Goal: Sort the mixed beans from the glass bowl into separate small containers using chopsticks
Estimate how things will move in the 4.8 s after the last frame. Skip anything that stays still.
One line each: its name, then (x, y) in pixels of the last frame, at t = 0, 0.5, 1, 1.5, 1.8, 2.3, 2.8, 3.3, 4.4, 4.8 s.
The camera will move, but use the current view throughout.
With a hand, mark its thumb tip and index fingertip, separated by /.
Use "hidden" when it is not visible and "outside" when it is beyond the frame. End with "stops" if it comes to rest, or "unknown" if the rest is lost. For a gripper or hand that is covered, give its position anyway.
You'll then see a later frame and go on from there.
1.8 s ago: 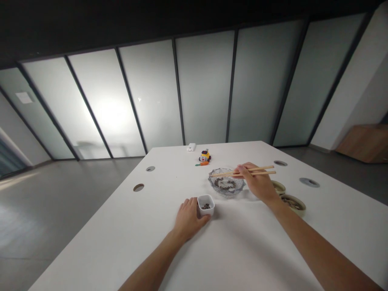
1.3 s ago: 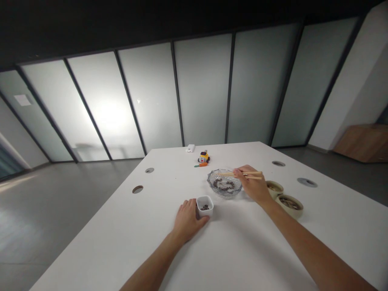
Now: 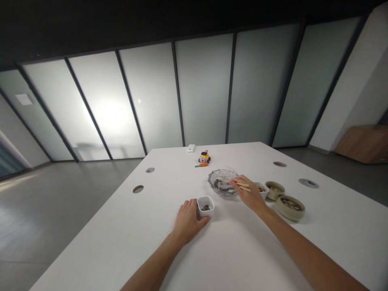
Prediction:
right hand: (231, 181)/(230, 185) (230, 182)/(227, 187) (230, 182)/(228, 187) (228, 184)/(226, 188) (228, 185)/(227, 188) (229, 183)/(227, 188) (232, 180)/(230, 184) (229, 173)/(227, 181) (229, 182)/(227, 185) (229, 182)/(228, 186)

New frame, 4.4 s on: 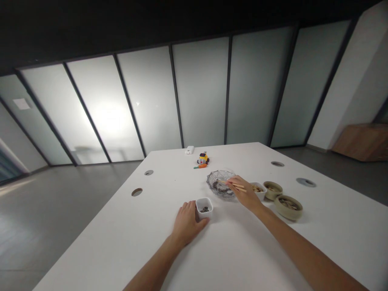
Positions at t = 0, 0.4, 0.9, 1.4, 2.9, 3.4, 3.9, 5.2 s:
right hand: (226, 183)/(225, 186) (227, 183)/(226, 187) (231, 180)/(229, 185) (229, 182)/(228, 187) (229, 183)/(228, 188) (232, 171)/(231, 180) (224, 182)/(223, 187) (224, 184)/(223, 189)

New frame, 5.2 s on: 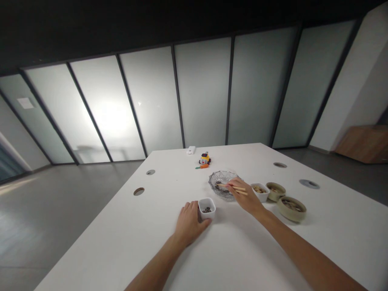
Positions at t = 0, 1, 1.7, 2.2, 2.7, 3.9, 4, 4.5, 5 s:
pair of wooden chopsticks: (233, 188) (235, 188) (234, 190) (243, 176) (237, 181) (240, 196) (240, 196) (244, 195) (243, 193)
right hand: (227, 185)/(226, 190) (228, 184)/(226, 188) (227, 187)/(224, 191) (240, 167)/(238, 174) (231, 177)/(232, 185) (236, 191)/(233, 194) (235, 192)/(232, 196) (241, 191)/(236, 193) (238, 190)/(236, 193)

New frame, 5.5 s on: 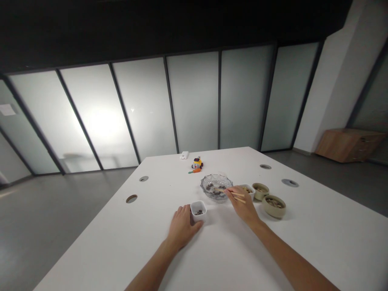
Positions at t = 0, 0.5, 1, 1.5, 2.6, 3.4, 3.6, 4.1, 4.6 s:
pair of wooden chopsticks: (230, 193) (229, 193) (228, 195) (229, 196) (230, 195) (227, 196) (227, 197) (222, 195) (223, 197)
right hand: (226, 190)/(225, 194) (226, 191)/(224, 194) (224, 193)/(221, 194) (224, 193)/(221, 194) (225, 192)/(222, 194) (222, 194)/(220, 197) (223, 194)/(220, 196) (219, 194)/(217, 195) (219, 194)/(216, 196)

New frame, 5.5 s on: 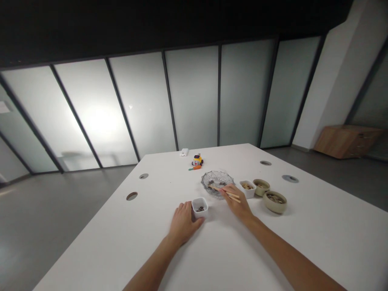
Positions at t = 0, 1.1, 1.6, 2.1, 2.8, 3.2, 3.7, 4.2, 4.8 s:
pair of wooden chopsticks: (226, 192) (226, 193) (227, 193) (239, 182) (230, 189) (231, 190) stops
right hand: (221, 190)/(220, 194) (221, 190)/(220, 193) (222, 189)/(221, 192) (236, 176)/(232, 181) (226, 185)/(226, 193) (226, 187)/(225, 192) stops

